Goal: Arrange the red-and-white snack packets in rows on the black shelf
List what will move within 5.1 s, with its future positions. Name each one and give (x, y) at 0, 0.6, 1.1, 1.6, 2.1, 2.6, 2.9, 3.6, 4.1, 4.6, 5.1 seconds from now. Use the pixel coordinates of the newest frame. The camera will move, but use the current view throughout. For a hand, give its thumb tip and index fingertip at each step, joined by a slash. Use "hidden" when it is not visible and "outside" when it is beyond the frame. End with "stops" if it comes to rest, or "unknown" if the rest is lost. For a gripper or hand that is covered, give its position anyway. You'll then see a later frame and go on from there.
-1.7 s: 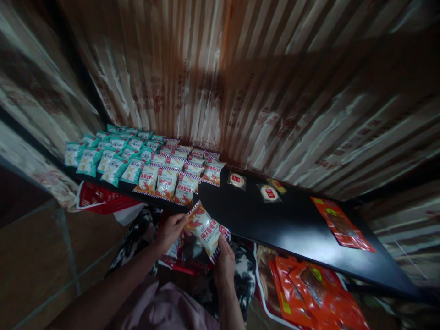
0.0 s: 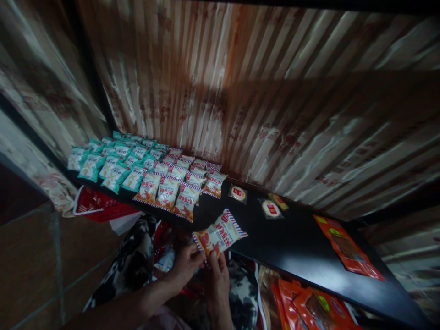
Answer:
red-and-white snack packet: (219, 236) (217, 238) (213, 238) (210, 239) (205, 235) (210, 240) (207, 242) (207, 256) (214, 252) (212, 242) (213, 236)
left hand: (210, 253)/(209, 252) (203, 246)/(202, 242) (201, 251)/(201, 244) (206, 242)/(206, 234) (203, 238)/(202, 233) (207, 243)/(206, 236) (206, 230)/(206, 230) (207, 236)/(206, 237) (208, 240)/(209, 238) (209, 239)/(207, 240) (209, 234)/(208, 234)
right hand: (213, 251)/(209, 244) (213, 255)/(211, 247) (211, 257)/(210, 246) (209, 257)/(208, 244) (210, 254)/(208, 242) (215, 249)/(212, 240) (214, 250)/(211, 241) (220, 247)/(214, 243) (225, 244)/(218, 243) unknown

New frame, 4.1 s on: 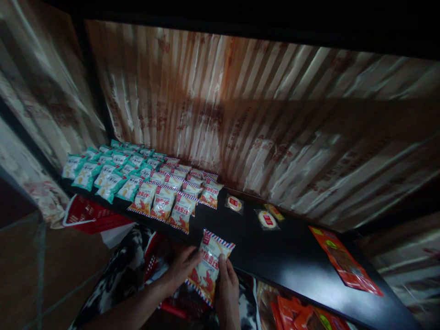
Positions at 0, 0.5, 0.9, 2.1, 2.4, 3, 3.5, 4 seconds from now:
red-and-white snack packet: (209, 266) (207, 255) (209, 248) (215, 246) (217, 249) (206, 255) (200, 256) (199, 255)
left hand: (203, 253)/(205, 251) (204, 251)/(203, 253) (205, 246)/(203, 246) (202, 251)/(200, 242) (204, 252)/(205, 242) (209, 252)/(209, 245) (203, 249)/(206, 249) (204, 248)/(205, 245)

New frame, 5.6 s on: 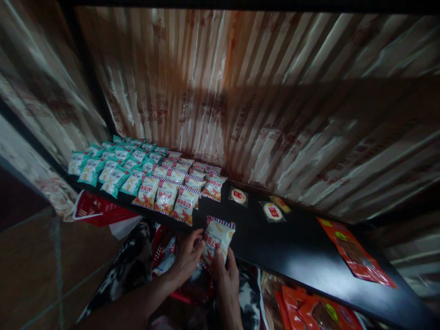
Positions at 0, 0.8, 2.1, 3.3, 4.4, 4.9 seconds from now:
red-and-white snack packet: (217, 242) (209, 237) (218, 218) (219, 206) (216, 195) (214, 193)
left hand: (203, 241)/(203, 231) (207, 229)/(206, 230) (212, 219)/(211, 216) (212, 230)/(213, 214) (212, 221)/(214, 205) (211, 220)/(212, 204)
right hand: (219, 250)/(219, 242) (216, 242)/(212, 235) (219, 228)/(217, 227) (220, 216)/(219, 215) (218, 205)/(217, 204) (216, 203)/(215, 201)

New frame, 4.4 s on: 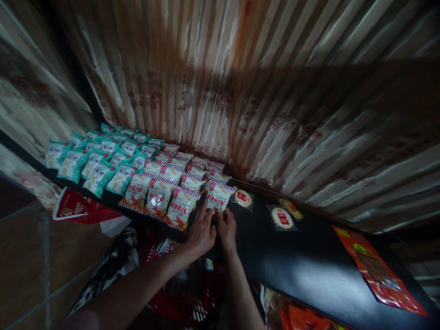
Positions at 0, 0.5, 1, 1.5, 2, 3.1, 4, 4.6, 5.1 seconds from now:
left hand: (211, 228)/(213, 209) (209, 227)/(212, 207) (205, 226)/(212, 209) (206, 230)/(212, 213) (207, 230)/(213, 213) (207, 229)/(214, 211) (211, 253)/(216, 235) (200, 269)/(204, 248) (183, 285)/(190, 265)

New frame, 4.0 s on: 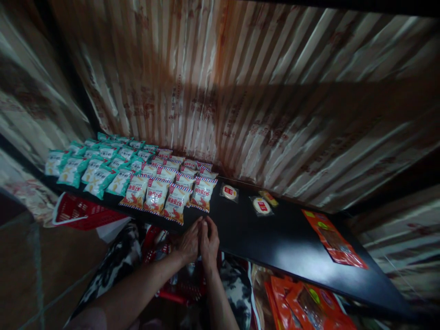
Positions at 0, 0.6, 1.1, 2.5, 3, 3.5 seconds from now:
left hand: (205, 239)/(209, 224) (196, 253)/(199, 236) (182, 271)/(187, 254) (175, 250)/(180, 242) (171, 257)/(176, 257) (174, 278)/(181, 275)
right hand: (205, 224)/(206, 218) (193, 243)/(192, 233) (188, 260)/(186, 251) (181, 246)/(180, 241) (186, 247)/(180, 254) (182, 258)/(183, 258)

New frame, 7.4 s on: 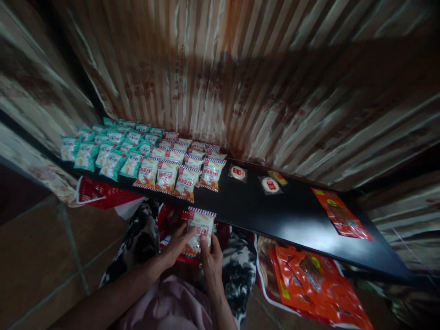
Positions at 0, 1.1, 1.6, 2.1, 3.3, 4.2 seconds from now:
red-and-white snack packet: (198, 232) (203, 223) (205, 223) (206, 222) (205, 216) (208, 217)
left hand: (197, 227)/(198, 224) (197, 231)/(196, 224) (198, 229)/(196, 223) (198, 229)/(196, 222) (202, 209)/(201, 208) (202, 205)/(204, 208)
right hand: (204, 237)/(203, 229) (206, 231)/(208, 221) (207, 230)/(210, 220) (206, 234)/(210, 219) (210, 226)/(210, 215) (213, 222)/(212, 213)

